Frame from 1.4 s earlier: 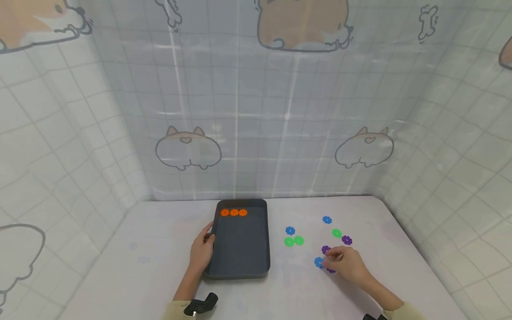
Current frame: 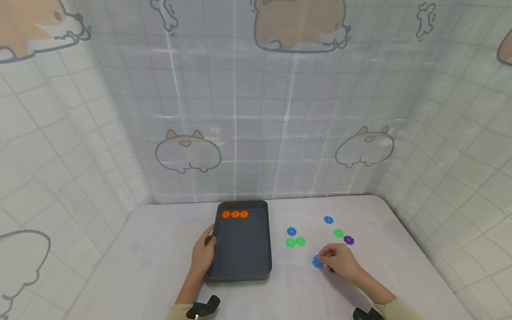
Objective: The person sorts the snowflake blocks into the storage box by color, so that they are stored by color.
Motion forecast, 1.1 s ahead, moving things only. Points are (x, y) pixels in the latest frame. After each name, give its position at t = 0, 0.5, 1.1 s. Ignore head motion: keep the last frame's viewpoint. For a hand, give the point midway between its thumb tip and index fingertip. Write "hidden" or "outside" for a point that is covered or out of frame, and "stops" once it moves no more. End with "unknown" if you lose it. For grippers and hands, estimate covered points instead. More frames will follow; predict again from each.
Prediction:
blue snowflake block: (318, 261) (299, 252) (268, 236)
right hand: (313, 261) (293, 250) (263, 235)

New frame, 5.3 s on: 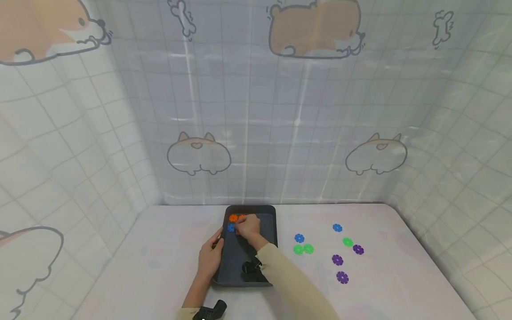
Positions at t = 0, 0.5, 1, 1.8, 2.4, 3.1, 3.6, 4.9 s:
blue snowflake block: (299, 238) (299, 238) (299, 238) (299, 238) (299, 238) (299, 238) (299, 237) (266, 223)
right hand: (228, 227) (227, 225) (242, 216) (273, 220) (297, 234) (294, 240) (293, 240) (259, 221)

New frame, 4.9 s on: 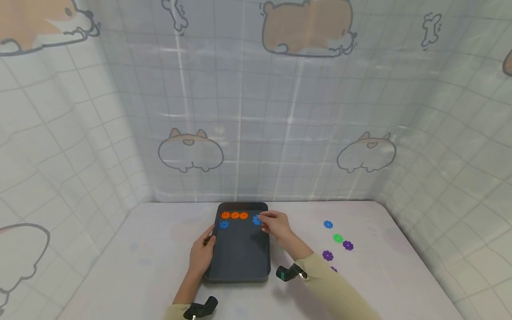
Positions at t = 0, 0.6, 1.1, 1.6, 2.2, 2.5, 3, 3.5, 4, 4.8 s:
blue snowflake block: (258, 220) (240, 225) (235, 225) stops
right hand: (252, 218) (234, 221) (229, 223) stops

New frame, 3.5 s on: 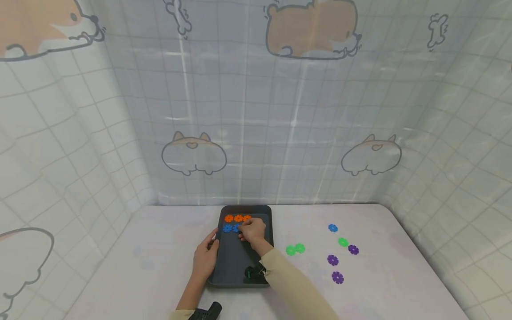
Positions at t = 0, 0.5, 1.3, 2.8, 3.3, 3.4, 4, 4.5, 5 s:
blue snowflake block: (333, 228) (333, 228) (333, 228) (333, 228) (334, 230) (334, 230) (333, 229) (327, 228) (304, 229)
right hand: (231, 228) (232, 229) (233, 227) (326, 220) (331, 229) (330, 230) (330, 232) (322, 226) (299, 225)

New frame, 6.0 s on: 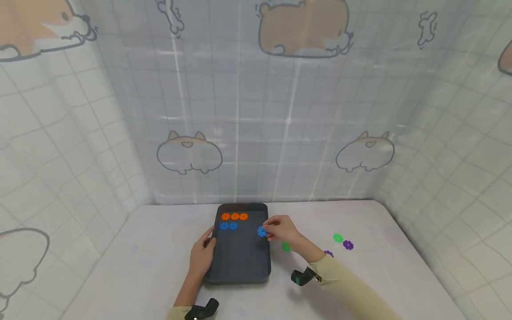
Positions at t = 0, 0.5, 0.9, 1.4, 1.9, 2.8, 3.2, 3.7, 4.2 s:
blue snowflake block: (262, 232) (247, 228) (240, 224) stops
right hand: (256, 229) (240, 225) (235, 221) (235, 221) (236, 221) (237, 224) stops

